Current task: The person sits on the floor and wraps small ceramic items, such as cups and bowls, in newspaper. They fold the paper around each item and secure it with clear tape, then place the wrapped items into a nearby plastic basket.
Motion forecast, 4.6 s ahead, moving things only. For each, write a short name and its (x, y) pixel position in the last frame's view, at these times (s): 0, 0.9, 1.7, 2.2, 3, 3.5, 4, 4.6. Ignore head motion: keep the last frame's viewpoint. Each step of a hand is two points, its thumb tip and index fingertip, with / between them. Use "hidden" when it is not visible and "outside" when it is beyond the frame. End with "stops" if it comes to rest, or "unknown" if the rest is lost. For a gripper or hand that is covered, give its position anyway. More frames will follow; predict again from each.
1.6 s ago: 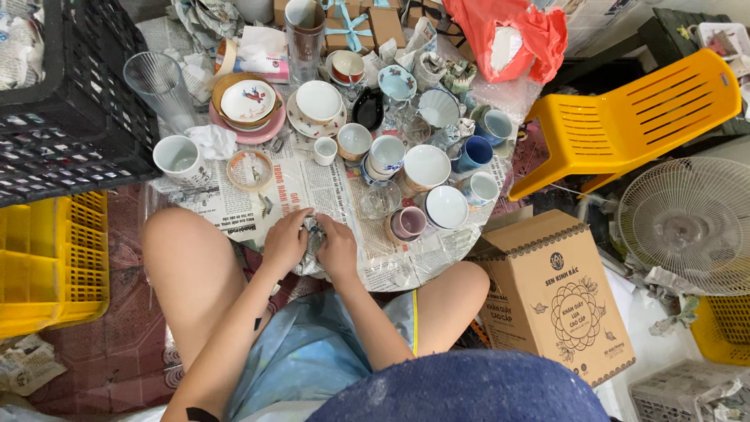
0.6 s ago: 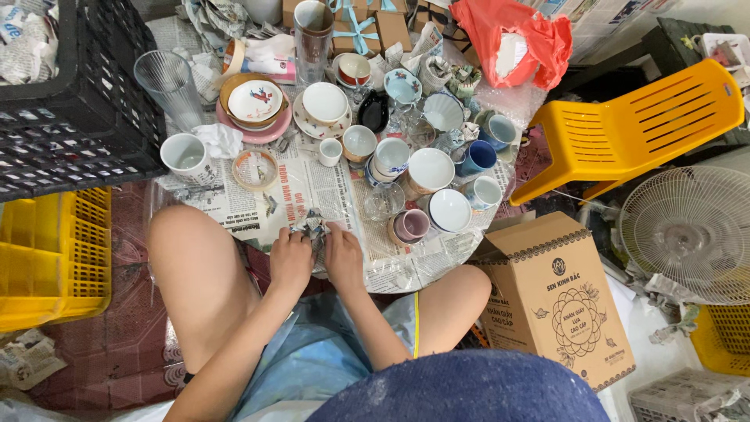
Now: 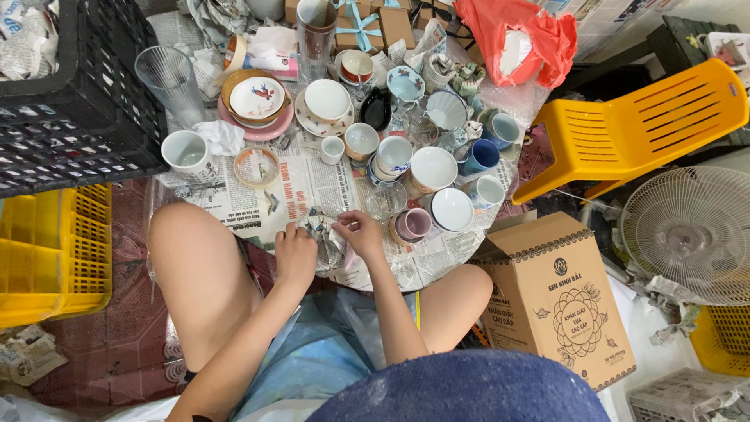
newspaper-wrapped bundle: (321, 241) (327, 241) (325, 240) (316, 241) (300, 247) (297, 244) (311, 239) (311, 239)
roll of tape: (255, 166) (255, 166) (255, 166) (255, 166) (255, 166) (262, 176) (322, 260) (335, 268)
left hand: (308, 247)/(306, 247) (310, 243)/(321, 222) (318, 249)/(325, 227) (315, 226)/(317, 208) (309, 221)/(307, 213) (277, 201)/(270, 193) (300, 264)/(305, 272) (335, 282)/(326, 271)
right hand: (334, 225)/(340, 217) (349, 253)/(351, 233) (334, 239)/(341, 223) (336, 241)/(341, 212) (330, 234)/(314, 213) (324, 238)/(316, 214) (351, 252)/(342, 242) (363, 268)/(362, 266)

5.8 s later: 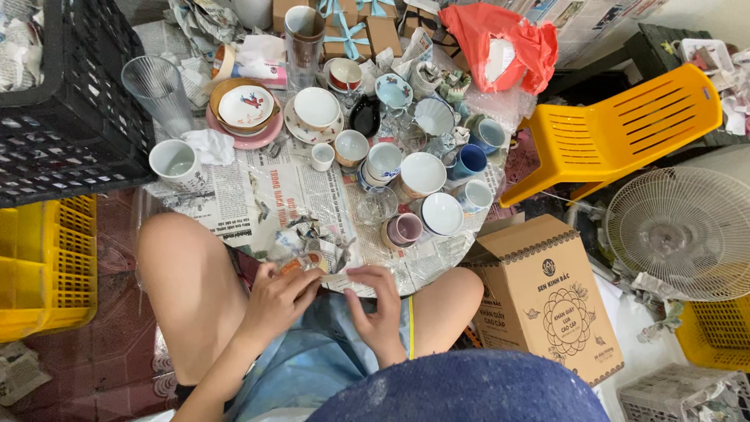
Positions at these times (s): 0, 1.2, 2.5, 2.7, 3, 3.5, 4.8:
roll of tape: (301, 266) (303, 295) (237, 186) stops
left hand: (318, 284)/(319, 272) (316, 291)/(314, 288) (300, 260)/(302, 250) (298, 259)/(303, 247) (309, 262)/(306, 239) (323, 283)/(308, 254) (323, 275)/(301, 234)
right hand: (347, 288)/(354, 277) (333, 295)/(334, 287) (330, 254)/(359, 223) (321, 254)/(343, 222) (314, 259)/(334, 221) (324, 238)/(361, 202) (319, 218)/(333, 194)

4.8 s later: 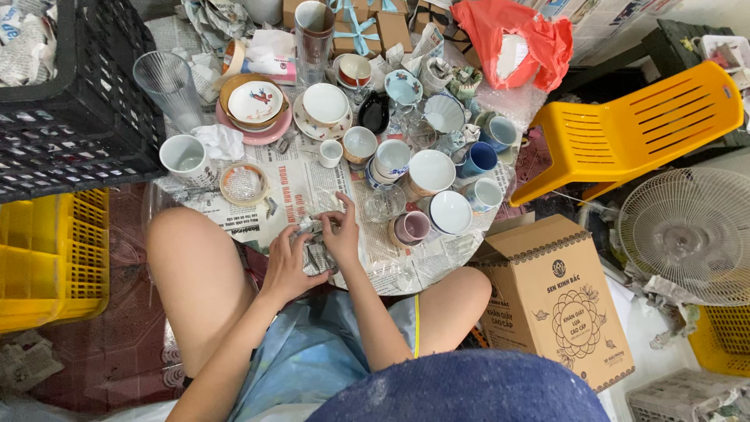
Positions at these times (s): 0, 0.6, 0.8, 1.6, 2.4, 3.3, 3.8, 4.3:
left hand: (328, 274)/(307, 232) (333, 265)/(315, 217) (332, 257)/(317, 216) (334, 257)/(317, 221) (335, 265)/(327, 225) stops
right hand: (324, 217)/(339, 193) (345, 212)/(347, 199) (342, 216)/(345, 202) (357, 244)/(352, 233) (347, 250)/(340, 216) (346, 235)/(349, 214) (339, 236)/(346, 235) (333, 249)/(336, 228)

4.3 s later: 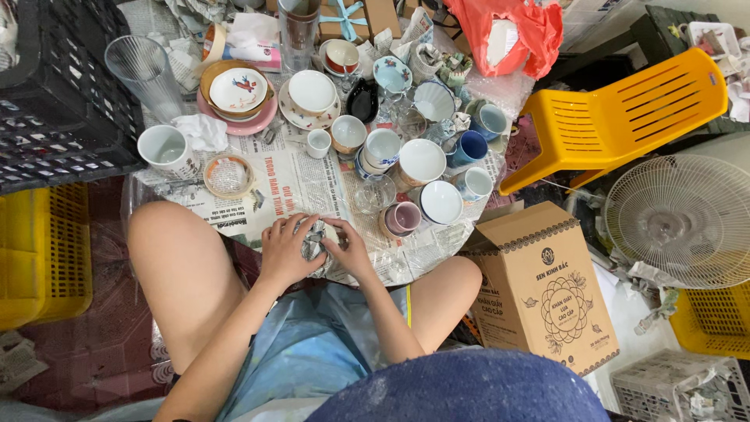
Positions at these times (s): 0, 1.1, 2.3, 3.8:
roll of tape: (229, 175) (229, 175) (305, 246) (296, 251)
left hand: (323, 255)/(316, 215) (299, 239)/(299, 221) (313, 278)/(308, 264) (303, 255)/(302, 248)
right hand: (323, 242)/(326, 222) (326, 228)/(323, 222) (331, 259)/(334, 252) (325, 284)/(329, 290)

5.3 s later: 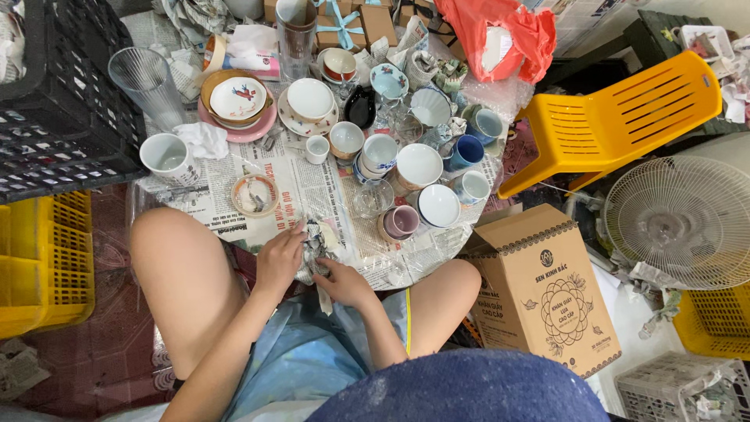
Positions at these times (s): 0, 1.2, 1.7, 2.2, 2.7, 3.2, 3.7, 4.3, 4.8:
newspaper-wrapped bundle: (318, 245) (314, 241) (307, 240) (298, 242) (296, 238) (297, 239) (290, 240) (327, 233) (458, 155)
left hand: (301, 242)/(304, 233) (303, 278)/(314, 262) (314, 281)/(307, 254) (293, 271)/(300, 258) (293, 276)/(291, 249) (294, 278)/(289, 248) (278, 255)/(242, 226) (309, 246)/(296, 221) (354, 199)/(351, 187)
right hand: (314, 281)/(319, 261) (361, 248)/(364, 243) (334, 224)/(335, 217) (298, 246)/(302, 218) (300, 245)/(303, 232) (304, 251)/(318, 228) (339, 238)/(338, 233) (349, 241)/(349, 228) (479, 172)/(479, 164)

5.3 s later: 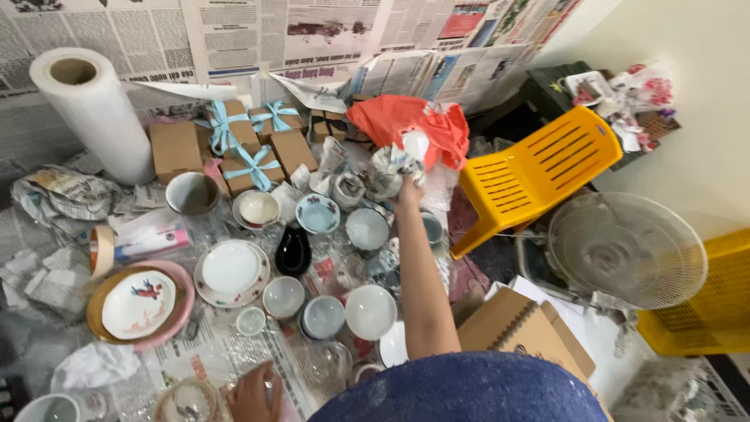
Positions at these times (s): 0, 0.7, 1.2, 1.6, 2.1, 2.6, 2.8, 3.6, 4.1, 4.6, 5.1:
newspaper-wrapped bundle: (393, 171) (343, 156) (335, 157) (335, 157) (335, 157) (335, 157) (335, 157) hidden hidden hidden hidden
small white cup: (250, 321) (250, 321) (236, 335) (221, 354) (235, 368) stops
tall white patterned mug: (53, 410) (53, 410) (53, 410) (53, 410) outside outside outside (244, 404) stops
left hand: (277, 379)/(267, 362) (274, 379)/(263, 362) (249, 350)/(243, 332) (225, 370)/(218, 363) outside outside outside outside outside outside outside
right hand: (406, 169)/(406, 175) (352, 168)/(371, 159) (354, 306)/(357, 285) outside outside outside outside outside outside outside outside

